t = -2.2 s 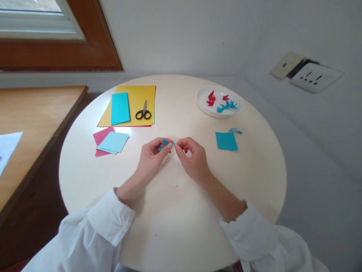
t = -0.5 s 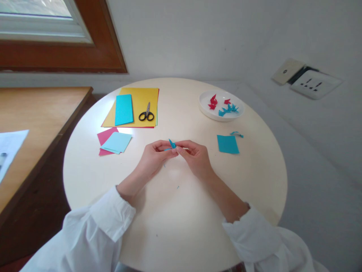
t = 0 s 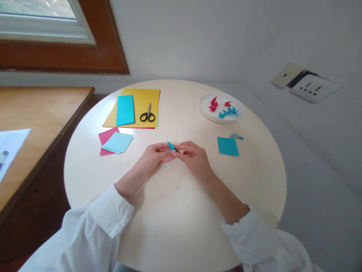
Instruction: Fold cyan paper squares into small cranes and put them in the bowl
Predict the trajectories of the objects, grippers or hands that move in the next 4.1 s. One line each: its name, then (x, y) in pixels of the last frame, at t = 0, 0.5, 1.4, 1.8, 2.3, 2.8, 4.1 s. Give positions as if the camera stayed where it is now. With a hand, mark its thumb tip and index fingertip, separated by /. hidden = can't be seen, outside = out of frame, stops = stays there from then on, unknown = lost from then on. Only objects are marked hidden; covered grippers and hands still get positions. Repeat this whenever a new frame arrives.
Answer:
left hand: (179, 153)/(179, 150) (175, 153)/(178, 149) (177, 153)/(176, 149) (176, 151)/(173, 147) (177, 147)/(172, 144) (174, 145)/(169, 145) (172, 143)/(166, 144)
right hand: (173, 153)/(172, 147) (175, 152)/(170, 148) (177, 151)/(172, 152) (176, 149)/(176, 150) (181, 145)/(185, 144) (177, 147)/(180, 147) (177, 147)/(179, 147)

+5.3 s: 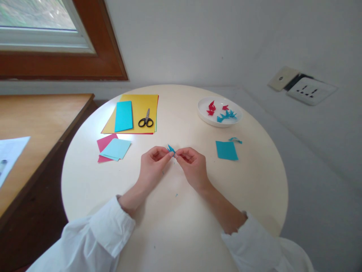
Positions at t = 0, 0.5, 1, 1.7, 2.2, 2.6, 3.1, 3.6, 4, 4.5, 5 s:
left hand: (175, 153)/(170, 153) (174, 153)/(170, 151) (174, 152)/(170, 150) (173, 153)/(165, 152) (173, 152)/(164, 147) (178, 156)/(175, 153) (173, 157)/(171, 155) (172, 158)/(174, 158) (174, 157)/(173, 156) (172, 158)/(173, 157) (172, 161)/(174, 158)

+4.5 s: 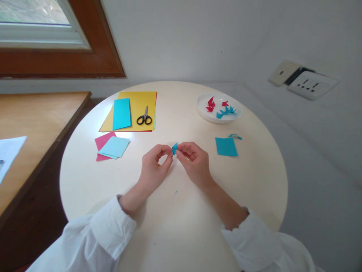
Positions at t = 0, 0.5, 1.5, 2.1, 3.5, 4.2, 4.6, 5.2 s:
right hand: (176, 152)/(178, 148) (178, 152)/(180, 151) (181, 153)/(182, 153) (178, 150)/(178, 154) (172, 155)/(176, 156) (173, 152)/(176, 156) (175, 153)/(176, 152) (177, 153)/(173, 153)

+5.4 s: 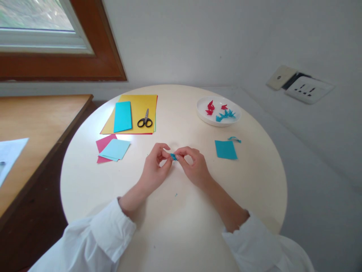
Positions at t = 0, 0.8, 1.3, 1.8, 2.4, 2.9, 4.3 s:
left hand: (172, 158)/(170, 151) (168, 159)/(167, 153) (168, 158)/(167, 155) (170, 158)/(169, 158) (170, 158)/(172, 164) (170, 153)/(164, 152) (171, 151)/(169, 154)

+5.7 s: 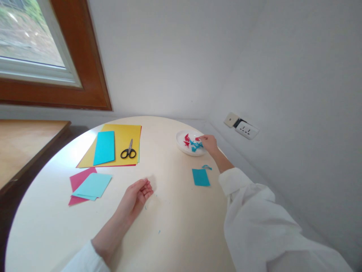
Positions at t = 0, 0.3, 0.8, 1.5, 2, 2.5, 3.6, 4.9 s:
cyan paper square: (201, 177) (201, 177) (182, 179) (151, 173) (154, 173) (158, 176) (162, 183) (169, 186)
left hand: (147, 180)/(147, 183) (148, 180)/(148, 183) (155, 179)/(155, 180) (152, 173)/(151, 179) (154, 173)/(149, 184) (155, 175)/(155, 181) (150, 181)/(147, 183) (153, 219)/(164, 197)
right hand: (200, 138)/(198, 140) (206, 163)/(210, 170) (187, 178)/(190, 184) (165, 177)/(165, 182) (166, 176)/(168, 181) (165, 175)/(166, 180) (165, 186)/(160, 189) (172, 184)/(171, 189)

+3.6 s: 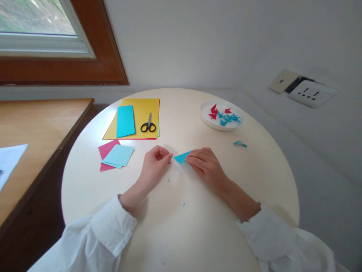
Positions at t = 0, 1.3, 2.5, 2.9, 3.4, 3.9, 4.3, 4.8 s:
cyan paper square: (186, 158) (193, 160) stops
left hand: (172, 155)/(169, 157) (176, 192)/(188, 173) (198, 196)/(197, 174) (199, 198)/(200, 176) (203, 199)/(203, 177) (202, 196)/(201, 176) (200, 185)/(192, 167) (200, 184)/(195, 166)
right hand: (189, 162)/(184, 164) (196, 160)/(196, 165) (195, 159)/(195, 162) (195, 159)/(195, 163) (195, 159)/(195, 162) (195, 159)/(195, 161) (195, 159)/(193, 157) (196, 159)/(196, 153)

